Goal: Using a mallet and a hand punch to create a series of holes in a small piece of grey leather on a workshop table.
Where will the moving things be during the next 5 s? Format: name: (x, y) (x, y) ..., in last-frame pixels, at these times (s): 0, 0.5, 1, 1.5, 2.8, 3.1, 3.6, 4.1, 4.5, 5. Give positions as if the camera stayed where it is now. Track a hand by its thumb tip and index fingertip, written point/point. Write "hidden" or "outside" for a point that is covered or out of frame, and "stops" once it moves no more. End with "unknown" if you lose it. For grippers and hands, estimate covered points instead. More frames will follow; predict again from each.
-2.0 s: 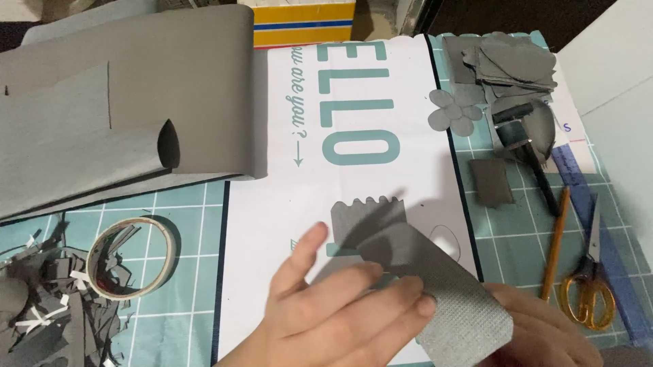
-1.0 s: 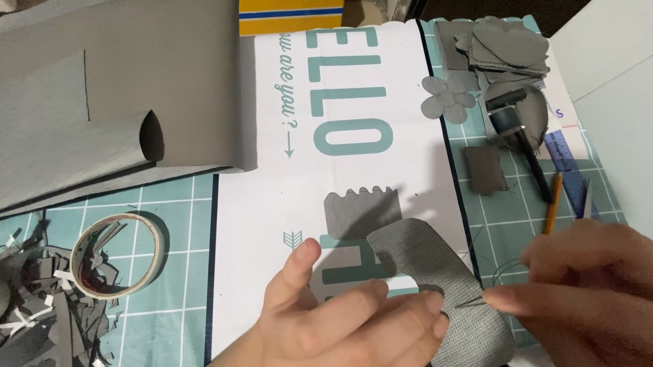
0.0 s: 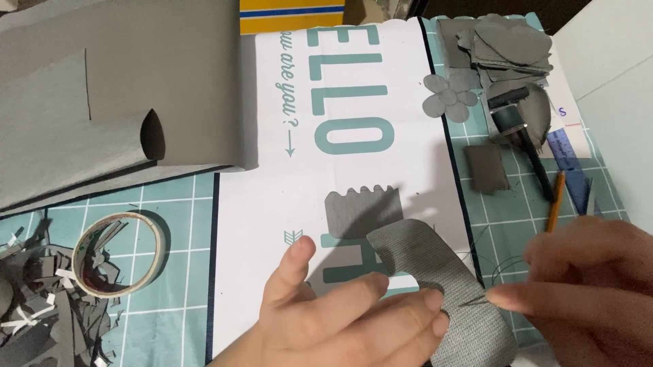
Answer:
grey rounded rectangular leather piece: (447, 291) (452, 308) (436, 302) (435, 289) (428, 292) (426, 296) (426, 299) (425, 295) (422, 286) (420, 287)
left hand: (429, 306)/(442, 313) (442, 301)/(447, 292) (432, 286)/(416, 288) (425, 266)/(401, 283) (420, 270)/(397, 283) (419, 270)/(392, 285) (420, 271)/(405, 284) (423, 273)/(397, 286) (417, 264)/(395, 282) (411, 270)/(398, 282)
right hand: (515, 292)/(491, 286) (496, 281)/(474, 278) (477, 281)/(462, 265) (463, 268)/(453, 252) (456, 267)/(449, 257) (450, 268)/(451, 258) (442, 273)/(444, 263) (440, 267)/(458, 249) (438, 270)/(448, 242) (431, 249)/(433, 260)

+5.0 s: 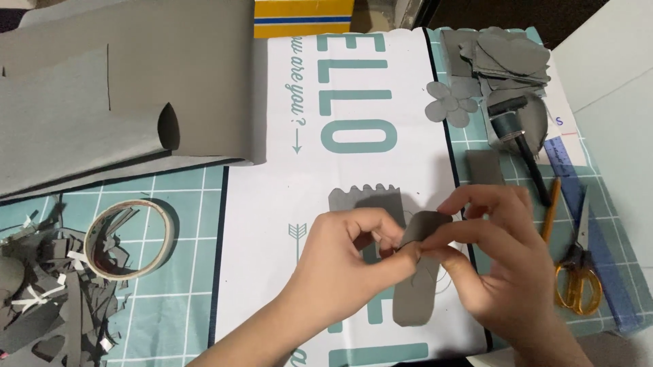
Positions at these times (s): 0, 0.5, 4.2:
grey rounded rectangular leather piece: (418, 269) (413, 258) (424, 253)
left hand: (410, 253)/(398, 264) (413, 240)/(392, 254) (416, 240)/(404, 243)
right hand: (430, 236)/(432, 246) (424, 232)/(427, 244) (639, 221)/(636, 199)

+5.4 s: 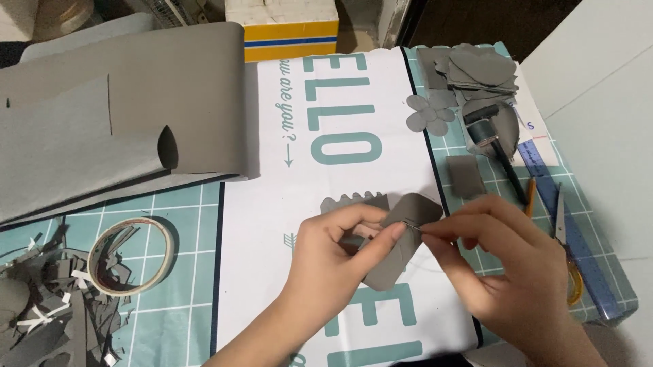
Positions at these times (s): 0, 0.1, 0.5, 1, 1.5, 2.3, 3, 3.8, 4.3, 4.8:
grey rounded rectangular leather piece: (401, 243) (398, 239) (399, 241) (404, 244) (406, 243) (407, 240) (407, 240) (430, 237) (435, 248) (434, 255)
left hand: (399, 229)/(400, 232) (394, 225)/(400, 229) (391, 223)/(403, 232) (396, 229)/(397, 225) (395, 231)/(393, 228) (393, 235)/(391, 231) (395, 236)/(391, 232) (395, 261)/(405, 239) (404, 261)/(413, 241) (408, 247)/(418, 247)
right hand: (433, 232)/(433, 234) (432, 231)/(432, 232) (437, 230)/(433, 229) (448, 232)/(439, 230) (452, 237)/(435, 239) (440, 241)/(438, 235) (445, 238)/(438, 236) (438, 239)/(449, 263) (436, 257)/(457, 266) (423, 242)/(422, 245)

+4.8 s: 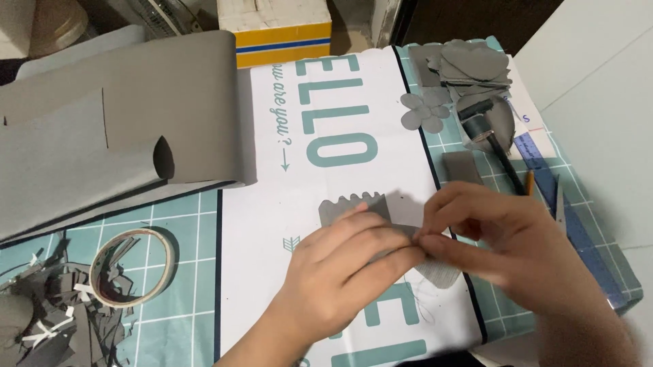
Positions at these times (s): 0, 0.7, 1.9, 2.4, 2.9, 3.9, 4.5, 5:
grey rounded rectangular leather piece: (428, 259) (425, 246) (388, 210) (395, 242) (405, 267) (394, 234) (401, 247) (401, 245)
sewing needle with dark thread: hidden (415, 235) hidden hidden (545, 95) hidden (425, 132) (424, 126)
left hand: (402, 252)/(413, 252) (401, 238)/(407, 236) (365, 205)/(374, 208) (385, 225)/(380, 225) (392, 249)/(379, 242) (384, 226)/(379, 223) (391, 235)/(384, 233) (390, 234)/(384, 231)
right hand: (420, 245)/(419, 247) (418, 220)/(423, 216) (375, 193)/(380, 193) (436, 133)/(442, 130) (517, 122)/(525, 108) (392, 174)/(389, 180) (436, 124)/(431, 134) (433, 125)/(431, 131)

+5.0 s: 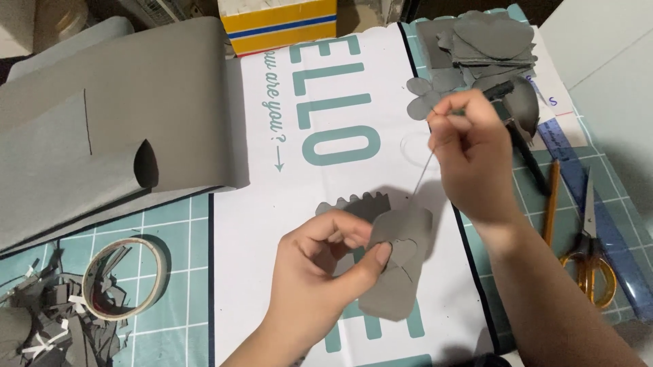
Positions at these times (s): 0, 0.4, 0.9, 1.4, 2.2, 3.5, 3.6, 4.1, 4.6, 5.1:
grey rounded rectangular leather piece: (396, 264) (388, 241) (391, 244) (367, 235) (362, 232) (359, 240) (355, 240) (356, 230) (360, 230) (362, 234)
sewing needle with dark thread: (431, 115) (418, 157) (405, 203) (452, 175) (462, 188) (462, 188) (462, 188) hidden hidden hidden
black mallet: (519, 138) (519, 138) (519, 138) (519, 138) (519, 138) (517, 89) (515, 86) (586, 78) (450, 177) (381, 140)
metal pronged hand punch: hidden hidden hidden hidden hidden hidden hidden (542, 131) (465, 158) (370, 191)
dark green thread spool: (492, 114) (492, 114) (492, 114) (492, 114) (492, 114) (498, 116) (492, 118) (498, 116) (512, 111) (512, 111)
left hand: (385, 250)/(377, 248) (374, 232)/(361, 235) (385, 230)/(390, 235) (365, 239)/(354, 207) (374, 298)/(384, 278) (354, 279)/(344, 254) (363, 280)/(350, 246) (353, 287)/(361, 249) (364, 292)/(368, 257) (364, 285)/(366, 256)
right hand: (437, 118)/(436, 126) (439, 189)/(438, 195) (412, 218)/(408, 218) (466, 174)/(471, 163) (564, 173)/(551, 158) (507, 138)/(535, 125) (508, 138)/(530, 128) (556, 143)/(589, 130) (451, 185)/(454, 189) (360, 209)/(395, 192)

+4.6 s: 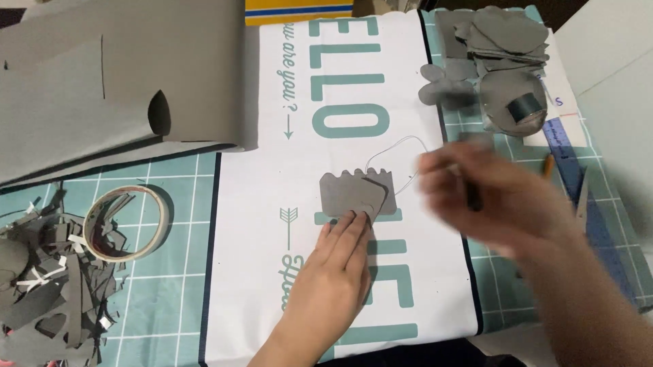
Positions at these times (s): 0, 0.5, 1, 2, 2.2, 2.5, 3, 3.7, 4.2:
black mallet: (464, 143) (396, 113) (400, 111) (409, 114) (407, 117) (402, 118) (395, 132) (400, 120) (408, 107)
metal pronged hand punch: (472, 146) (377, 166) (378, 162) (382, 168) (383, 170) (386, 174) (386, 180) (389, 174) (386, 164)
left hand: (361, 261)/(369, 227) (362, 254)/(367, 227) (362, 247)/(365, 227) (358, 245)/(365, 225) (358, 244)/(365, 226) (358, 245)/(365, 226) (358, 245)/(366, 226) (359, 250)/(367, 227) (359, 253)/(366, 227)
right hand: (462, 156)/(464, 160) (366, 182)/(402, 168) (367, 182)/(402, 165) (365, 189)/(409, 171) (364, 191)/(408, 176) (363, 191)/(388, 180) (359, 194)/(382, 184) (361, 191)/(387, 183) (364, 181)/(407, 170)

